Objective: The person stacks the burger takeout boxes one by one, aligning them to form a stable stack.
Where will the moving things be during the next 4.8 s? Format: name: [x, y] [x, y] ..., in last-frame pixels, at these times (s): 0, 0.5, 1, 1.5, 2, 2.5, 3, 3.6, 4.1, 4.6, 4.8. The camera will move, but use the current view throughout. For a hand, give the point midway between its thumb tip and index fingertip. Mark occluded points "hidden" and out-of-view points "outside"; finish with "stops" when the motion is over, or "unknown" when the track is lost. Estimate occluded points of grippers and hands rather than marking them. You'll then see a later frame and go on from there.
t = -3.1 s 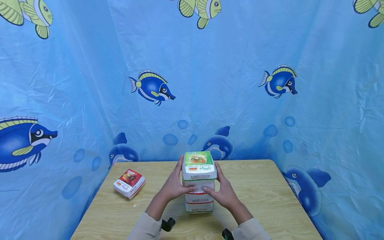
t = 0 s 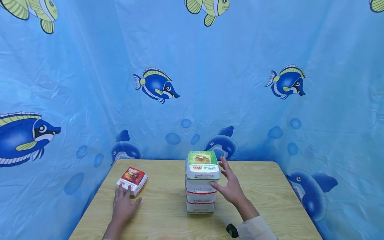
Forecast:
red-topped burger box: [133, 181] [131, 180] [141, 185] [143, 185] [145, 187] [147, 187] [152, 174] [150, 158] [160, 147] [171, 141] [175, 139]
left hand: [137, 193] [131, 186] [139, 189] [142, 184] [143, 188] [144, 189] [147, 176] [146, 159] [155, 150] unknown

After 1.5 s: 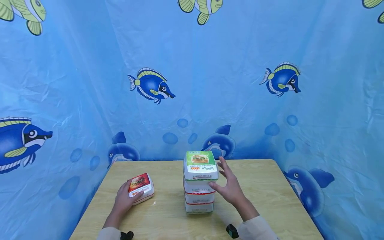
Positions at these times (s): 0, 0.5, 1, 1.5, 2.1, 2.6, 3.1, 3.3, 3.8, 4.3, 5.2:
red-topped burger box: [140, 187] [142, 189] [145, 189] [149, 176] [147, 160] [156, 149] [167, 142] [172, 140] [183, 138] [192, 143] [200, 151]
left hand: [139, 186] [141, 191] [141, 192] [145, 178] [142, 161] [151, 151] unknown

